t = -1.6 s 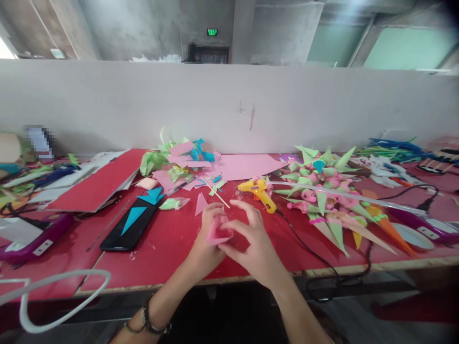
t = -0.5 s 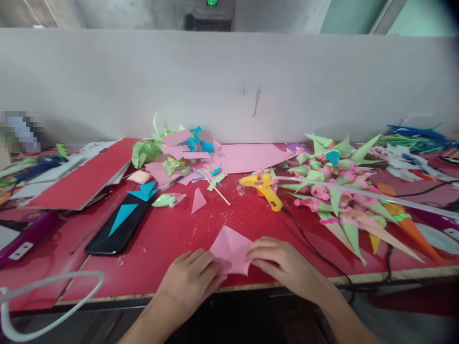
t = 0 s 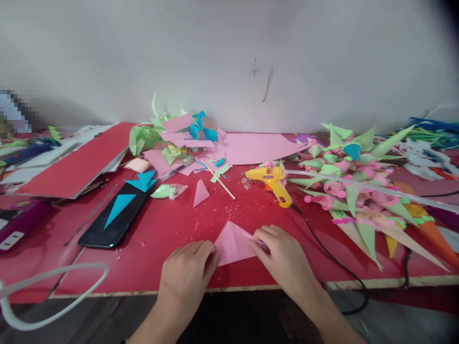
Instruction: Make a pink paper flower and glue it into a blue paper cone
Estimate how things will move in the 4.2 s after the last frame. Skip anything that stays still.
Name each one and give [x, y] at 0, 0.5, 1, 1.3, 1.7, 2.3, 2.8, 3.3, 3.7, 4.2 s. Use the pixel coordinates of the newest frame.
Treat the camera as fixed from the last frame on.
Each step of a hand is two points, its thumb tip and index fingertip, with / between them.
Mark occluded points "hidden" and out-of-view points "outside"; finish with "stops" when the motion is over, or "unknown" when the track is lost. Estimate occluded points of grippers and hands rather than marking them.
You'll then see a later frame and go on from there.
pink folded paper: [234, 245] [234, 243] [233, 243] [233, 243] [232, 243] [236, 243] [233, 245] [230, 245] [227, 246] [239, 234]
left hand: [213, 250]/[208, 262] [212, 241]/[209, 254] [212, 249]/[225, 238] [214, 261]/[236, 246] [208, 271]/[236, 240] [204, 272]/[233, 235] [205, 276]/[233, 239] unknown
right hand: [254, 238]/[259, 250] [252, 234]/[258, 247] [251, 234]/[257, 245] [250, 233]/[257, 244] [249, 235]/[255, 243] [224, 280]/[210, 271] [262, 267]/[244, 261] [301, 253]/[282, 247] [243, 260]/[230, 239] [244, 213]/[246, 219]

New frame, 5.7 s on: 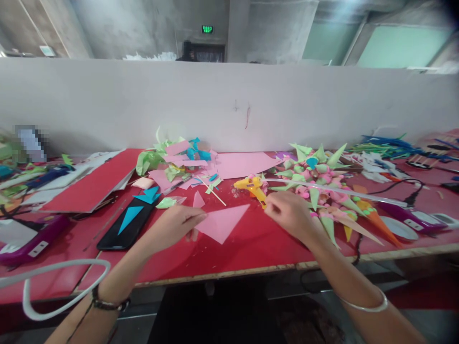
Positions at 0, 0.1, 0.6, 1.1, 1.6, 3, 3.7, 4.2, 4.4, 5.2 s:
pink folded paper: [222, 222] [226, 219] [226, 227] [234, 204] [230, 207] [225, 212] [228, 199] [227, 202] [225, 204] [221, 218]
left hand: [206, 216]/[195, 237] [209, 213]/[198, 232] [217, 210]/[212, 216] [211, 209]/[214, 210] [225, 218]/[227, 221] unknown
right hand: [272, 204]/[269, 213] [265, 200]/[260, 203] [232, 210]/[234, 221] [247, 197]/[246, 207] [223, 222]/[216, 204] [247, 213]/[245, 217] [235, 210]/[232, 213] [233, 212]/[230, 217] [231, 214]/[229, 218] [225, 227]/[222, 223]

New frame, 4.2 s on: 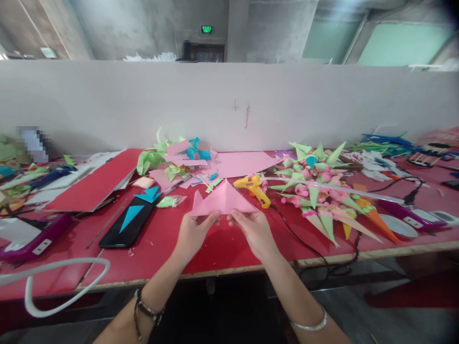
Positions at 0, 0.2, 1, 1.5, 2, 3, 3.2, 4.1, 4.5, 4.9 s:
pink folded paper: [226, 200] [224, 202] [220, 216] [225, 208] [224, 225] [218, 224] [218, 224] [223, 228] [226, 225] [227, 225]
left hand: [219, 212]/[218, 219] [218, 213]/[215, 216] [215, 224]/[218, 225] [220, 219]/[223, 216] [225, 234]/[226, 228] [222, 223]/[222, 235] [221, 223]/[220, 235] [226, 233]/[222, 242] [222, 230]/[214, 245] [221, 229]/[211, 245]
right hand: [232, 210]/[229, 215] [230, 212]/[228, 215] [224, 224]/[222, 221] [225, 221]/[223, 216] [223, 232]/[217, 226] [234, 214]/[240, 223] [235, 213]/[240, 222] [231, 224]/[231, 233] [233, 220]/[234, 228] [226, 225]/[226, 231]

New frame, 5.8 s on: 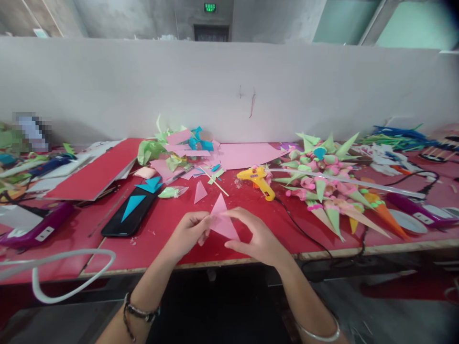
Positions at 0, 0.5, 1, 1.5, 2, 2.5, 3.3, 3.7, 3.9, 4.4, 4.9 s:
pink folded paper: [222, 220] [228, 222] [234, 225] [235, 223] [231, 228] [232, 223] [236, 223] [238, 228] [238, 230] [230, 216] [225, 219]
left hand: [213, 216]/[207, 235] [218, 221]/[215, 241] [223, 225]/[219, 249] [226, 225]/[222, 247] [225, 223]/[217, 241] [225, 223]/[224, 245] [234, 235]/[231, 249] [235, 241]/[231, 253] [236, 241]/[227, 255] [228, 227]/[224, 241] [220, 232]/[217, 250]
right hand: [227, 242]/[223, 214] [230, 230]/[223, 226] [230, 224]/[238, 229] [235, 218]/[243, 221] [238, 220]/[231, 216] [233, 235]/[229, 236] [233, 228]/[237, 214] [234, 224]/[239, 236] [237, 215]/[244, 234] [229, 223]/[231, 233] [230, 223]/[234, 240]

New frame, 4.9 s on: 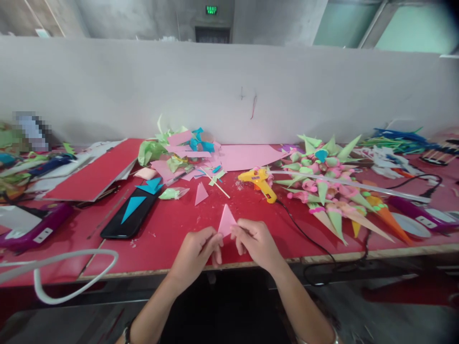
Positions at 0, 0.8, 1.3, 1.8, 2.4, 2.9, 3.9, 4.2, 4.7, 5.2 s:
pink folded paper: [227, 222] [215, 220] [212, 214] [224, 182] [223, 184] [215, 178] [224, 181] [213, 175] [229, 188] [228, 190]
thin wooden stick: [217, 185] [206, 171] [203, 167] [227, 183] [226, 188] [250, 176] [254, 185] [239, 175] [246, 193] [247, 194]
left hand: [222, 235]/[218, 254] [212, 231]/[213, 246] [205, 218]/[204, 234] [213, 182]/[213, 191] [220, 186]/[217, 184] [213, 180]/[207, 185] [220, 186]/[222, 186] [212, 180]/[213, 183] [225, 192]/[226, 194] [225, 193]/[227, 195]
right hand: [232, 226]/[236, 243] [212, 180]/[207, 176] [212, 177]/[210, 178] [233, 185]/[230, 192] [231, 192]/[226, 196] [244, 180]/[242, 186] [237, 185]/[232, 187] [233, 196]/[233, 202] [229, 197]/[235, 199] [230, 197]/[228, 200]

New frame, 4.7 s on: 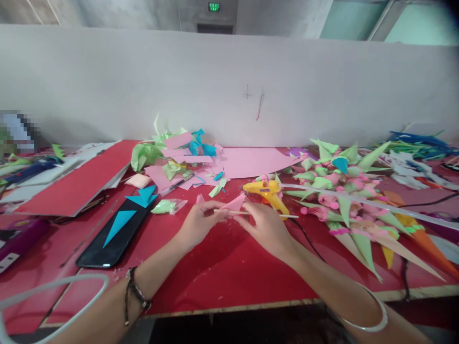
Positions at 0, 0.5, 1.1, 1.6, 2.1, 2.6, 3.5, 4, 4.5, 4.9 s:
pink folded paper: [234, 204] [233, 207] [237, 202] [236, 207] [235, 212] [238, 212] [237, 215] [239, 218] stops
thin wooden stick: [256, 214] [258, 216] [243, 212] [242, 219] [243, 222] [244, 223] [244, 223] [245, 226] [259, 227] [260, 230]
left hand: [230, 211]/[231, 212] [229, 212]/[232, 214] [226, 208]/[232, 211] [225, 213]/[227, 223] [226, 214]/[223, 233] [229, 211]/[230, 231] [224, 209]/[228, 231] [229, 220]/[225, 232] [228, 224]/[219, 234] [229, 224]/[219, 237]
right hand: [235, 215]/[240, 218] [235, 216]/[233, 218] [238, 212]/[242, 226] [236, 219]/[240, 233] [235, 221]/[242, 237] [231, 223]/[235, 232] [235, 223]/[223, 225] [234, 226]/[233, 237] [233, 226]/[230, 229] [233, 225]/[229, 231]

